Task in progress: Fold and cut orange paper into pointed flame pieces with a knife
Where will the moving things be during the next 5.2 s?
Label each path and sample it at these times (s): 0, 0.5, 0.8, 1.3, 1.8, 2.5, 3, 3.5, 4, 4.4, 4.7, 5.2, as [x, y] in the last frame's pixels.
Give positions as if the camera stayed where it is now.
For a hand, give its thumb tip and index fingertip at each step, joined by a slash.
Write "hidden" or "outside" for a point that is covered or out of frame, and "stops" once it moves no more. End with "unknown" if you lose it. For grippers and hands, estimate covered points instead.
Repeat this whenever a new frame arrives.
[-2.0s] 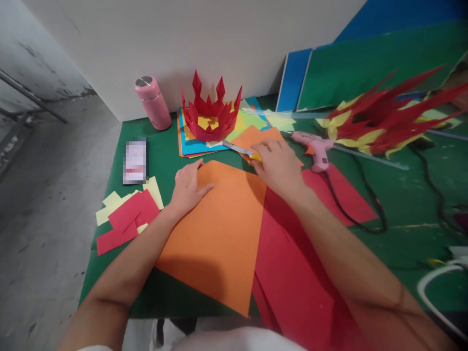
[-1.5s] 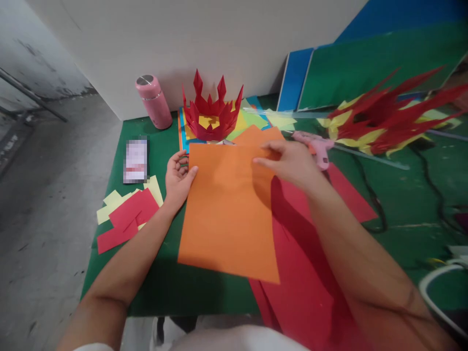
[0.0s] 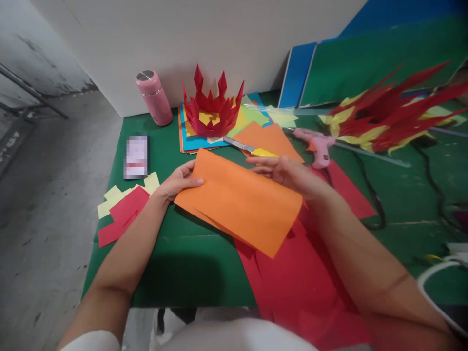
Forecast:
large orange paper sheet: [238, 202] [227, 167] [223, 160] [230, 172] [243, 148] [230, 189] [231, 188] [232, 189] [231, 187] [228, 192] [229, 192] [233, 198]
left hand: [206, 181]/[208, 162] [185, 154]/[191, 150] [202, 160]/[203, 160] [213, 174]/[212, 166] [189, 149]/[211, 161] [208, 167]/[202, 162] [205, 160]/[201, 172] [205, 157]/[202, 171] [212, 165]/[209, 173] [206, 162]/[206, 164] [206, 163]/[205, 171] [211, 164]/[200, 175]
right hand: [272, 152]/[247, 161] [248, 172]/[242, 154] [243, 170]/[247, 146] [237, 174]/[238, 156] [246, 159]/[247, 146] [237, 177]/[235, 164] [240, 182]/[244, 163] [242, 173]/[240, 176] [241, 173]/[241, 173] [240, 177]/[236, 177] [240, 175]/[237, 175] [238, 174]/[239, 174]

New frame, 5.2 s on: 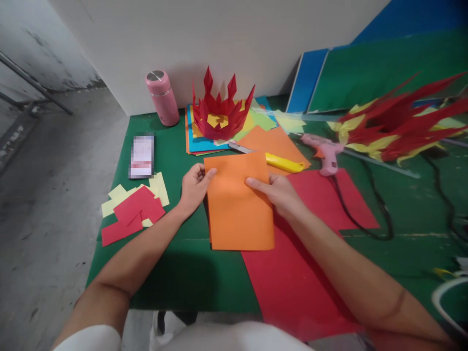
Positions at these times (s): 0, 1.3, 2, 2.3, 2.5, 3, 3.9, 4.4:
large orange paper sheet: [239, 202] [225, 198] stops
left hand: [218, 167]/[206, 177] [205, 167]/[198, 174] [207, 169]/[200, 176] [207, 169]/[201, 176] [207, 170]/[201, 176] [207, 171]/[206, 174] [222, 183]/[224, 176] [224, 187]/[226, 173]
right hand: [245, 178]/[245, 177] [233, 201]/[220, 191] [225, 219]/[211, 210] [223, 220]/[210, 209] [224, 220]/[211, 210] [224, 221]/[211, 210] [229, 216]/[220, 211] [244, 176]/[237, 169]

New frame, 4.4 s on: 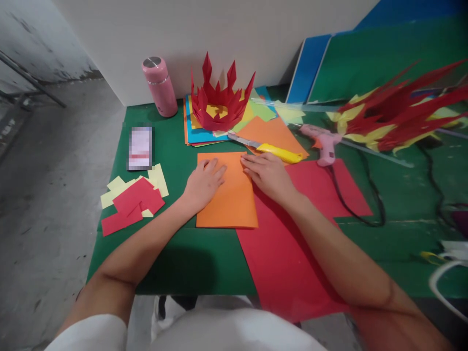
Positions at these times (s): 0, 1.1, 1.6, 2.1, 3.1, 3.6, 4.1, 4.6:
large orange paper sheet: [226, 191] [221, 193] [221, 194] [206, 188] [194, 189] stops
yellow utility knife: [266, 148] [266, 148] [266, 148] [264, 147] [276, 171] [266, 182] [265, 183] [262, 186]
left hand: [223, 179]/[225, 165] [231, 194]/[221, 171] [232, 195]/[239, 179] [231, 188]/[209, 165] [211, 176]/[203, 164] [213, 179]/[226, 174] [213, 177]/[218, 166] [219, 180]/[218, 163]
right hand: [243, 167]/[236, 160] [244, 217]/[247, 192] [225, 150]/[238, 141] [256, 144]/[258, 137] [287, 168]/[267, 169] [267, 183]/[252, 178] [266, 185]/[251, 178] [260, 187]/[247, 182]

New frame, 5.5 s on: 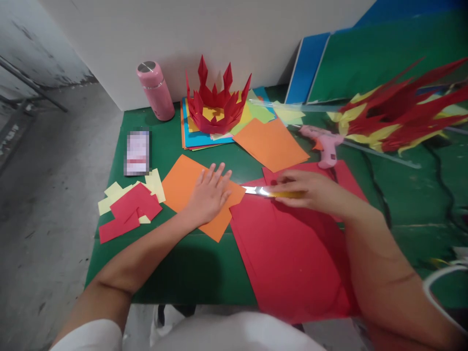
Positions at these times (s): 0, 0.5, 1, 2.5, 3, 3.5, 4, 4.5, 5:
large orange paper sheet: [203, 196] [202, 195] [202, 196] [202, 195] [203, 196] [202, 195] [202, 196] [202, 196] [213, 189]
orange paper half-sheet: hidden hidden hidden hidden hidden hidden hidden [212, 190] [252, 113]
yellow utility knife: [276, 193] [270, 194] [270, 191] [230, 168] [218, 164] [212, 159] [224, 157] [229, 158] [229, 158]
left hand: [226, 188]/[228, 171] [218, 185]/[217, 173] [224, 190]/[219, 169] [229, 190]/[207, 162] [231, 190]/[207, 163] [230, 189]/[209, 163] [216, 183]/[212, 168] [195, 165]/[186, 154] [206, 170]/[188, 149]
right hand: [274, 194]/[263, 193] [263, 196]/[257, 196] [266, 193]/[259, 195] [229, 169]/[220, 166] [216, 163]/[209, 161] [210, 161]/[202, 157] [225, 174]/[221, 160] [228, 180]/[221, 166] [283, 134]/[279, 128]

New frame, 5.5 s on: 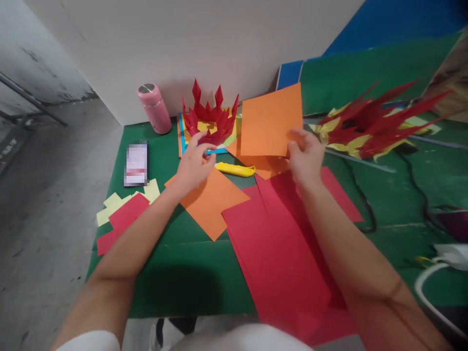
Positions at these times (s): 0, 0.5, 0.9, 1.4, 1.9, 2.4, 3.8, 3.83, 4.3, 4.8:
large orange paper sheet: [208, 198] [208, 198] [208, 198] [208, 198] [204, 201] [213, 156] [221, 202] [217, 201] [201, 179] [186, 167]
orange paper half-sheet: [271, 122] [248, 132] [225, 128] [211, 134] stops
red paper crown: [210, 118] [202, 97] [207, 94] [204, 113] [201, 116] stops
left hand: [211, 156]/[214, 151] [208, 130]/[211, 128] [206, 126]/[211, 124] [205, 137]/[211, 134] [193, 169]/[192, 155] [217, 176]/[220, 170] [206, 171]/[203, 165] [204, 170]/[200, 165] [181, 156]/[178, 155] [166, 148]/[184, 152]
right hand: [287, 143]/[288, 129] [257, 141]/[260, 125] [202, 143]/[196, 138] [222, 169]/[214, 170] [225, 192]/[219, 177] [240, 167]/[249, 153] [231, 201]/[225, 168] [231, 201]/[225, 168] [240, 214]/[235, 170] [236, 203]/[231, 168]

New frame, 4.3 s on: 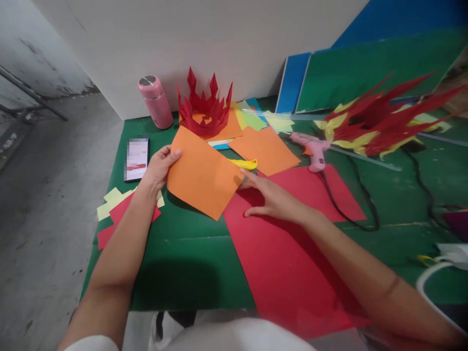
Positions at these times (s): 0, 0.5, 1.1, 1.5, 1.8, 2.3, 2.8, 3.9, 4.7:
large orange paper sheet: [203, 175] [188, 162] [226, 189] [206, 176] [191, 166] [215, 181] [244, 199] [229, 205] [219, 190]
left hand: [182, 151]/[179, 150] [166, 142]/[185, 147] [197, 166]/[192, 165] unknown
right hand: [241, 210]/[236, 166] [237, 199]/[233, 164] [250, 180]/[242, 150] [230, 225]/[220, 188] [227, 213]/[218, 187] [227, 209]/[212, 205] [241, 181]/[237, 151] [250, 180]/[238, 184] [235, 170]/[244, 173]

